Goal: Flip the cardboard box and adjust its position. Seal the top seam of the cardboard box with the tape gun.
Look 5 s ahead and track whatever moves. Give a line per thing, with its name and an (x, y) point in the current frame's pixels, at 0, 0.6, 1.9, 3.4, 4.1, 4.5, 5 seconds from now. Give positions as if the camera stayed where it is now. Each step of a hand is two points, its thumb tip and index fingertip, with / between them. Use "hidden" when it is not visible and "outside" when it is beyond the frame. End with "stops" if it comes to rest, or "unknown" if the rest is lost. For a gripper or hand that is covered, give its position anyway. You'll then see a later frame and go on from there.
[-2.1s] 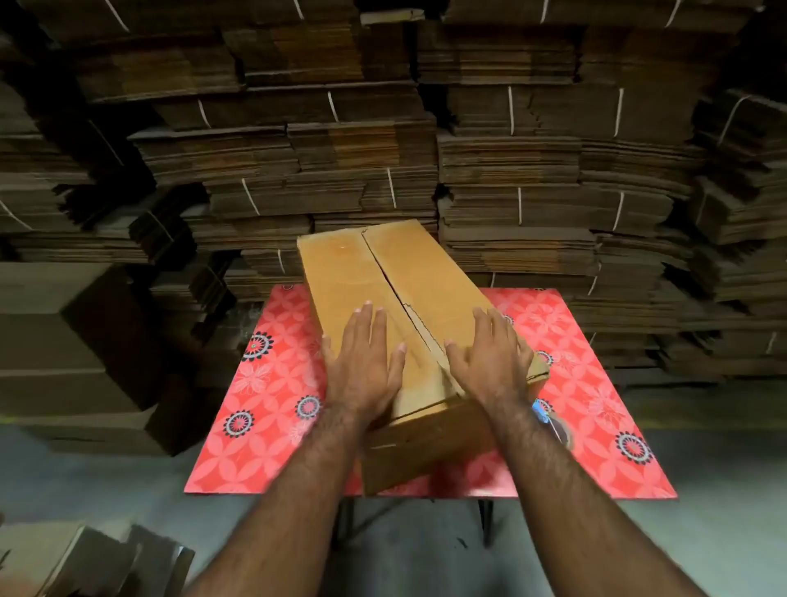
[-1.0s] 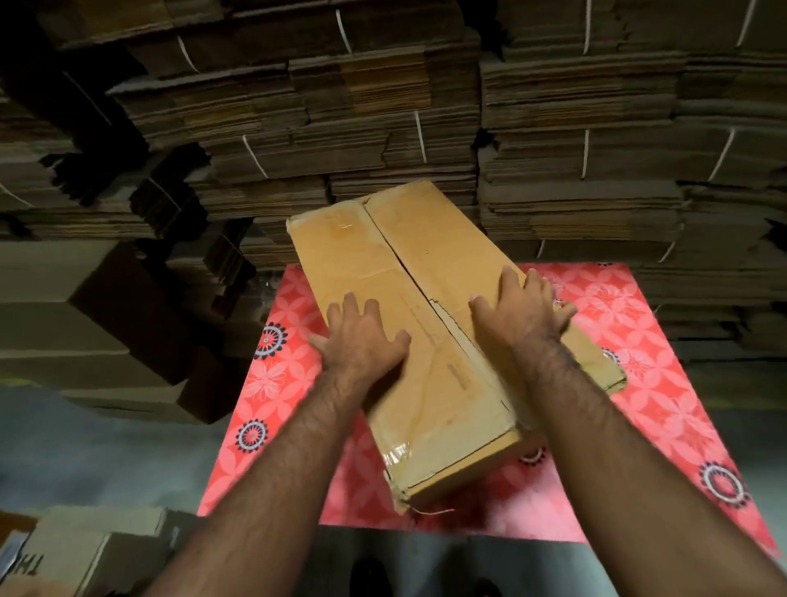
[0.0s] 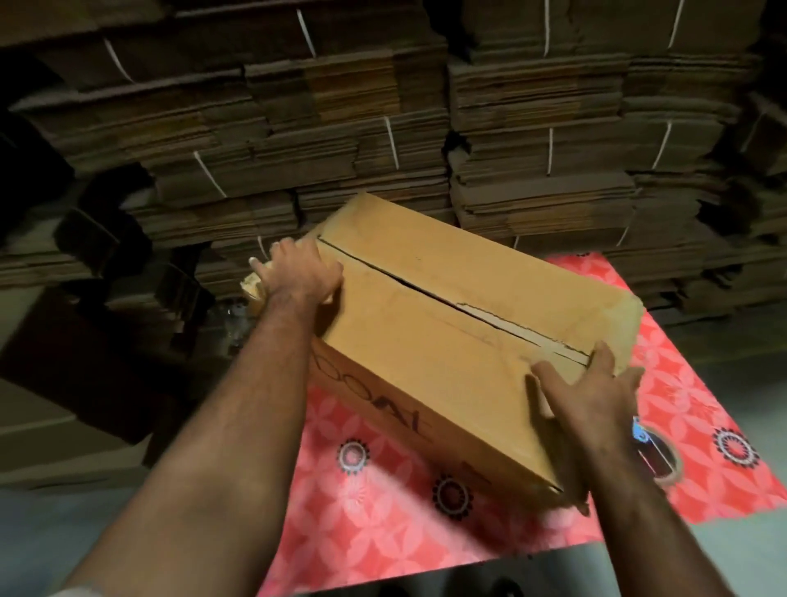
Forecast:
brown boAt cardboard box: (443, 345) (443, 341) (457, 369) (469, 369) stops
blue tape gun with tape roll: (652, 450) (652, 450) (652, 450) (652, 450) (662, 445) (685, 444) outside
left hand: (342, 262)/(308, 246) (304, 314)/(249, 322) (375, 359)/(356, 325) (473, 329)/(444, 300) (716, 475)/(698, 468) (708, 490)/(690, 483) outside/(785, 343)
right hand: (537, 362)/(598, 345) (547, 315)/(594, 308) (474, 350)/(481, 310) (664, 343)/(672, 327) (646, 469)/(657, 456) (664, 469)/(669, 448) outside

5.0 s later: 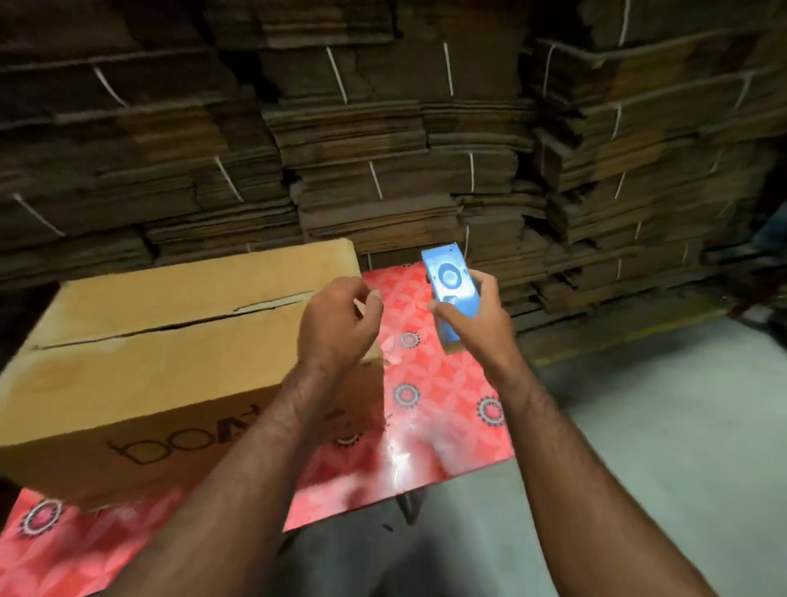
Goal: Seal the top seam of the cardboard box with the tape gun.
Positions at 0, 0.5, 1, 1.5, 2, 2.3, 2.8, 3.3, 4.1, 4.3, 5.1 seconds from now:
blue tape gun with tape roll: (453, 293) (167, 291) (29, 314) (76, 279) (139, 270) (121, 286) (100, 299) (104, 313) (95, 325) (97, 326) (109, 323)
left hand: (377, 294)/(372, 302) (68, 238)/(108, 272) (6, 290)/(23, 293) (41, 254)/(49, 262) (82, 263)/(86, 270) (55, 289)/(54, 298) outside (20, 347)/(20, 359) (35, 341)/(41, 344) (30, 337)/(41, 356) (59, 344)/(57, 317)
right hand: (435, 309)/(459, 280) (168, 307)/(167, 261) (19, 341)/(38, 282) (84, 300)/(90, 247) (124, 283)/(130, 243) (98, 296)/(100, 263) (67, 310)/(84, 284) (80, 328)/(93, 301) (70, 351)/(66, 316) (68, 351)/(66, 316) (85, 332)/(71, 308)

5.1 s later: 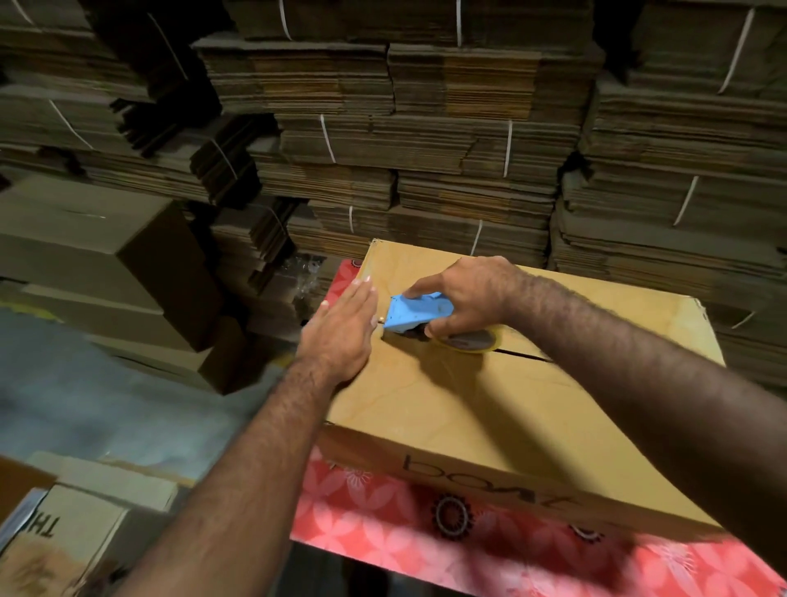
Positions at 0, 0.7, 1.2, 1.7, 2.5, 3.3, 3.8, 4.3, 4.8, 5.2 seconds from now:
blue tape gun with tape roll: (435, 320) (567, 343) (554, 345) (553, 348) (566, 345) (559, 349) (660, 357) (695, 370) (705, 374) (696, 376)
left hand: (372, 315)/(372, 281) (375, 313)/(367, 279) (411, 327)/(390, 285) (523, 396)/(477, 328) (538, 490)/(500, 347) (398, 298)/(358, 267) (391, 296)/(358, 268) (391, 297)/(354, 270) (697, 451)/(616, 341) (696, 532)/(627, 368)
right hand: (420, 327)/(402, 287) (555, 353)/(522, 309) (537, 357)/(507, 314) (540, 356)/(510, 316) (555, 354)/(521, 311) (540, 358)/(513, 313) (644, 366)/(606, 317) (681, 377)/(640, 333) (700, 379)/(648, 331) (679, 388)/(636, 339)

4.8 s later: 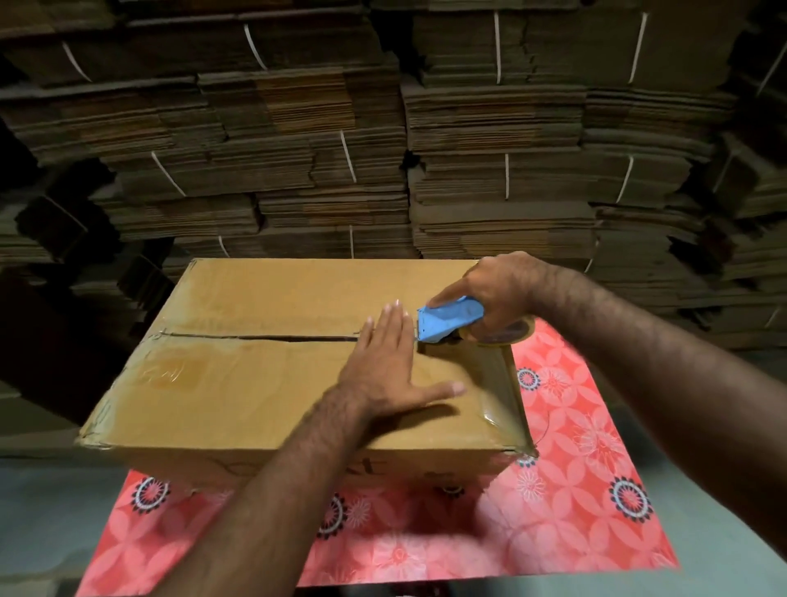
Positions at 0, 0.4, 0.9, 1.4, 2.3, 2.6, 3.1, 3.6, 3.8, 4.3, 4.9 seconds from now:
blue tape gun with tape roll: (467, 321) (465, 325) (473, 325) (464, 327) (462, 326) (460, 327) (457, 325) (486, 314) (542, 328) (545, 335) (550, 340)
left hand: (460, 388)/(408, 311) (467, 458)/(415, 332) (467, 452)/(413, 330) (344, 350)/(313, 311) (414, 382)/(391, 334) (327, 370)/(305, 329) (220, 315)/(172, 304) (223, 315)/(169, 306) (224, 314)/(168, 306) (301, 316)/(260, 293) (532, 409)/(488, 327)
right hand: (461, 326)/(423, 296) (448, 338)/(421, 305) (457, 334)/(429, 302) (441, 344)/(418, 309) (445, 344)/(417, 311) (446, 344)/(415, 310) (432, 333)/(417, 305) (479, 330)/(448, 291) (533, 340)/(502, 301) (541, 346)/(514, 306) (545, 353)/(521, 308)

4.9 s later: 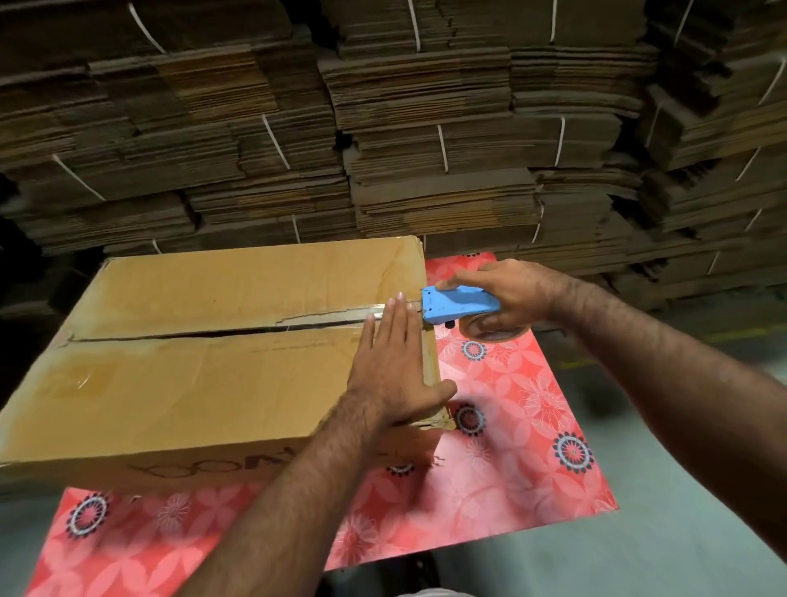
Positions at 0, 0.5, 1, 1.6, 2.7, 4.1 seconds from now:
blue tape gun with tape roll: (472, 309) (495, 311) (483, 313) (484, 318) (479, 394) (399, 441)
left hand: (455, 380)/(411, 303) (452, 372)/(412, 301) (449, 360)/(425, 297) (451, 360)/(435, 301) (450, 350)/(428, 332) (221, 367)/(222, 325)
right hand: (467, 322)/(442, 280) (481, 326)/(460, 287) (473, 327)/(454, 289) (464, 329)/(456, 290) (456, 416)/(458, 387) (278, 358)/(303, 317)

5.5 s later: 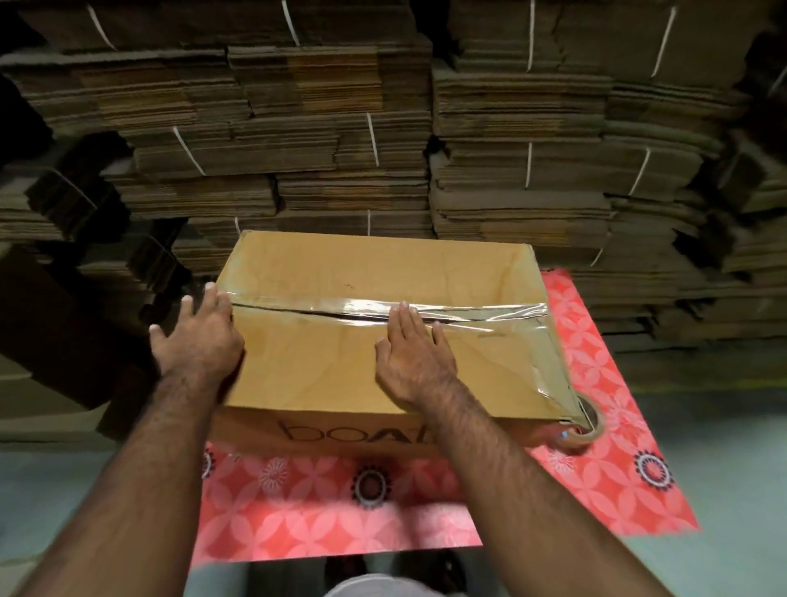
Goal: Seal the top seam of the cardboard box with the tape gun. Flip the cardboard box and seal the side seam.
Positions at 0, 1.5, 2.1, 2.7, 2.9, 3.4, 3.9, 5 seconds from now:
brown boAt cardboard box: (384, 342) (363, 341) (383, 340) (397, 357) (396, 336) (377, 351) (405, 369) (424, 489)
blue tape gun with tape roll: (582, 422) (582, 422) (582, 422) (582, 422) (582, 422) (582, 422) (574, 411) (509, 511)
left hand: (228, 326)/(222, 288) (259, 275)/(221, 266) (390, 392)/(345, 363) (370, 352)/(308, 325) (350, 337)/(313, 301) (324, 409)/(302, 363) (332, 441)/(305, 390) (360, 363)/(410, 420)
right hand: (381, 338)/(397, 305) (509, 308)/(540, 290) (413, 263)/(423, 237) (458, 307)/(482, 286) (465, 331)/(482, 295) (456, 413)/(490, 371) (564, 436)/(569, 421) (474, 500)/(496, 407)

